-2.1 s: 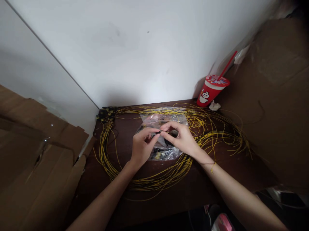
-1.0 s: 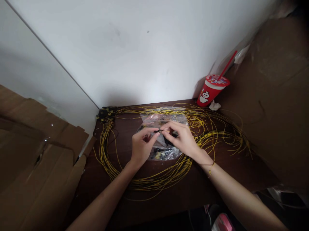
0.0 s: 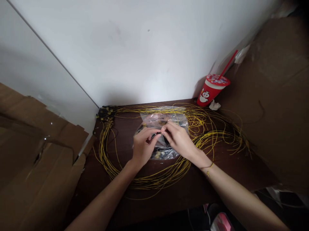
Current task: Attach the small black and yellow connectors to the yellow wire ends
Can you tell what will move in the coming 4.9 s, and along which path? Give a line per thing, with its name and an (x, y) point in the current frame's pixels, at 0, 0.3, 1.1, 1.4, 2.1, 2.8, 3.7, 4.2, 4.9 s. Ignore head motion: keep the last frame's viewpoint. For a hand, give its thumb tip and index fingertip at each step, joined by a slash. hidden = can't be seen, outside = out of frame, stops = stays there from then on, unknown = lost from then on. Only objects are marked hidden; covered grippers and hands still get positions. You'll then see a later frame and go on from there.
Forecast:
small black and yellow connector: (159, 133) (159, 132) (153, 130) (153, 131) (154, 131) (154, 132) (154, 131) stops

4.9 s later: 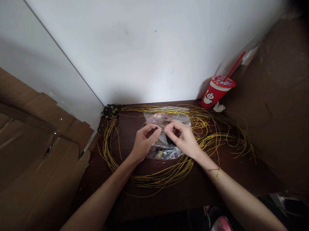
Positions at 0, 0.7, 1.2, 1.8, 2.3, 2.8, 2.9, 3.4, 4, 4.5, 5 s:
small black and yellow connector: (157, 128) (162, 129) (162, 130) (163, 131) stops
left hand: (162, 131)/(160, 132) (161, 131)/(162, 127) (161, 133)/(162, 130) (162, 134)/(164, 131) stops
right hand: (166, 130)/(166, 133) (166, 132)/(167, 134) (167, 132)/(168, 134) (168, 133)/(168, 135) (169, 136)/(169, 138) (169, 135)/(170, 138) (169, 134)/(169, 137) (168, 135)/(169, 137) (168, 134)/(168, 138) (166, 132)/(163, 133) (166, 132)/(166, 131)

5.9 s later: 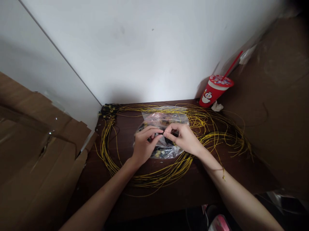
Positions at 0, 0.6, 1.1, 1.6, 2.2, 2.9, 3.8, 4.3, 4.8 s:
right hand: (165, 133)/(165, 137) (165, 132)/(163, 132) (165, 133)/(165, 136) (165, 131)/(165, 133) (166, 132)/(165, 135) (168, 129)/(167, 130) (164, 131)/(164, 133) (166, 130)/(166, 133) (167, 129)/(167, 132)

